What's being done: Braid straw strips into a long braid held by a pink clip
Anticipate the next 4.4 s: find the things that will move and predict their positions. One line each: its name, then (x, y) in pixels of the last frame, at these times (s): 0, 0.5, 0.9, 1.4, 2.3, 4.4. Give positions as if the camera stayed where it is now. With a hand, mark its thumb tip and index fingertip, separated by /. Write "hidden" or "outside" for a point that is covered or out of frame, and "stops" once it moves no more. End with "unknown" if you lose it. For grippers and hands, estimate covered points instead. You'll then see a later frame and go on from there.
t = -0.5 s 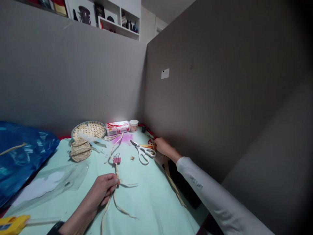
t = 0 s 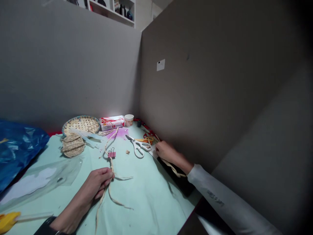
wide straw strip: (171, 167) (167, 163) (123, 197) (133, 198) (133, 202) (185, 148)
left hand: (117, 172)/(112, 179) (116, 172)/(110, 180) (114, 174)/(110, 179) (115, 172)/(111, 178) (115, 171)/(109, 179) (113, 173)/(105, 180)
right hand: (157, 153)/(157, 154) (152, 147)/(151, 147) (114, 172)/(117, 170) (117, 176)/(117, 173) (114, 174)/(115, 175) (173, 112)/(171, 114)

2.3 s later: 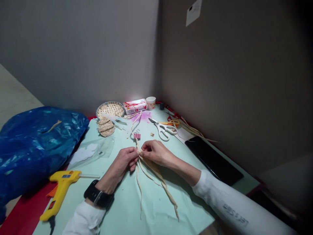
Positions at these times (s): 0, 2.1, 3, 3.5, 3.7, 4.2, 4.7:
wide straw strip: (162, 181) (234, 131) (190, 131) stops
thin straw strip: hidden (152, 174) (145, 153) (144, 151) hidden hidden hidden
right hand: (142, 154)/(142, 155) (218, 78)/(213, 82) (142, 153)/(143, 154) (145, 146)/(145, 149) (143, 148)/(141, 151) (145, 151)/(143, 155) (145, 153)/(144, 162)

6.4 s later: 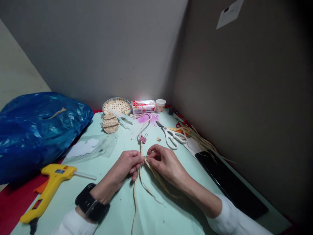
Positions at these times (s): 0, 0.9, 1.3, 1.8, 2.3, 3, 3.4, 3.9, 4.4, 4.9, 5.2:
thin straw strip: (164, 185) (168, 186) (174, 193) (172, 186) hidden hidden hidden hidden hidden hidden hidden
left hand: (147, 157)/(141, 163) (146, 159)/(142, 164) (147, 156)/(142, 165) (148, 158)/(144, 163) (149, 160)/(143, 165) (147, 160)/(144, 169) (144, 162)/(146, 169) (143, 169)/(145, 175) (154, 173)/(150, 181) (151, 167)/(149, 166) (146, 164)/(147, 165)
right hand: (150, 160)/(148, 158) (149, 159)/(146, 160) (151, 161)/(147, 162) (147, 158)/(147, 160) (149, 159)/(148, 165) (150, 160)/(147, 168) (149, 158)/(146, 164) stops

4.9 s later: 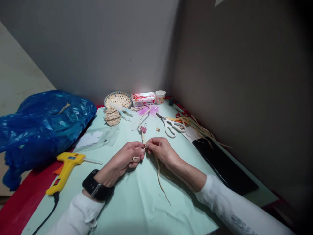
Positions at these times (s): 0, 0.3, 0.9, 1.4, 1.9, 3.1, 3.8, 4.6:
left hand: (149, 152)/(148, 152) (145, 150)/(147, 152) (145, 152)/(147, 150) (148, 149)/(146, 154) (149, 145)/(146, 148) (147, 147)/(145, 151) (147, 147)/(146, 150) unknown
right hand: (147, 144)/(148, 152) (148, 145)/(146, 152) (149, 145)/(147, 151) (149, 144)/(146, 151) (149, 146)/(147, 149) (148, 152)/(147, 151) (142, 148)/(145, 156) (147, 145)/(143, 154)

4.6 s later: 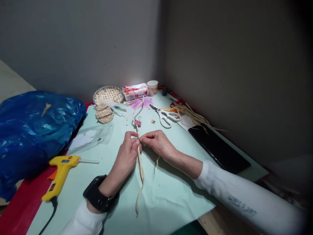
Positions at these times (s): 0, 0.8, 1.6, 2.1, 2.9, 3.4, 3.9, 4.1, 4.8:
right hand: (142, 139)/(140, 148) (144, 139)/(142, 146) (145, 138)/(142, 145) (145, 142)/(146, 149) (145, 145)/(140, 147) (148, 153)/(144, 153) (147, 135)/(148, 133) (139, 140)/(142, 145) (144, 139)/(142, 146)

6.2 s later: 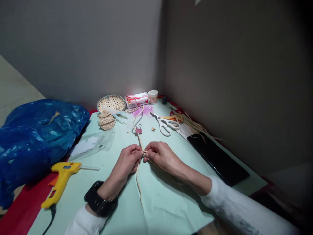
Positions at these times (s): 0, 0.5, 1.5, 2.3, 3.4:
left hand: (146, 151)/(143, 153) (146, 152)/(141, 157) (145, 153)/(142, 155) (148, 162)/(151, 165) (147, 150)/(143, 157)

